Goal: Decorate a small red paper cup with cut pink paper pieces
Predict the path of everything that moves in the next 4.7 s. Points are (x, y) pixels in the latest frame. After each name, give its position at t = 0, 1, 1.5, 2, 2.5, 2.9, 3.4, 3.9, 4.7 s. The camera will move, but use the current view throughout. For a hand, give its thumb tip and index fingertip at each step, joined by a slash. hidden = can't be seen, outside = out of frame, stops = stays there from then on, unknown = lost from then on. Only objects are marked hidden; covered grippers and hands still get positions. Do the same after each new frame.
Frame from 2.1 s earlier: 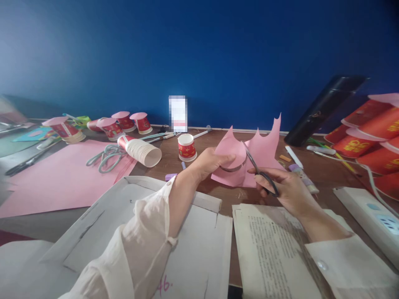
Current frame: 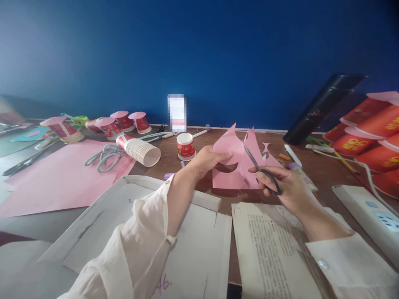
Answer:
round pink paper cutout: (228, 148) (228, 145) (226, 140) (229, 140) (230, 144) (232, 146) (231, 147) (233, 148) (234, 149)
left hand: (235, 153)/(231, 155) (233, 150)/(230, 151) (228, 147)/(226, 147) (232, 145)/(228, 146) (235, 148)/(228, 150) (235, 150)/(230, 151) (236, 151)/(231, 152) (237, 152)/(232, 153) (240, 154)/(233, 154)
right hand: (254, 172)/(250, 172) (254, 172)/(249, 172) (254, 168)/(251, 173) (258, 165)/(250, 161) (252, 166)/(243, 164) (252, 165)/(244, 164) (252, 166)/(245, 165) stops

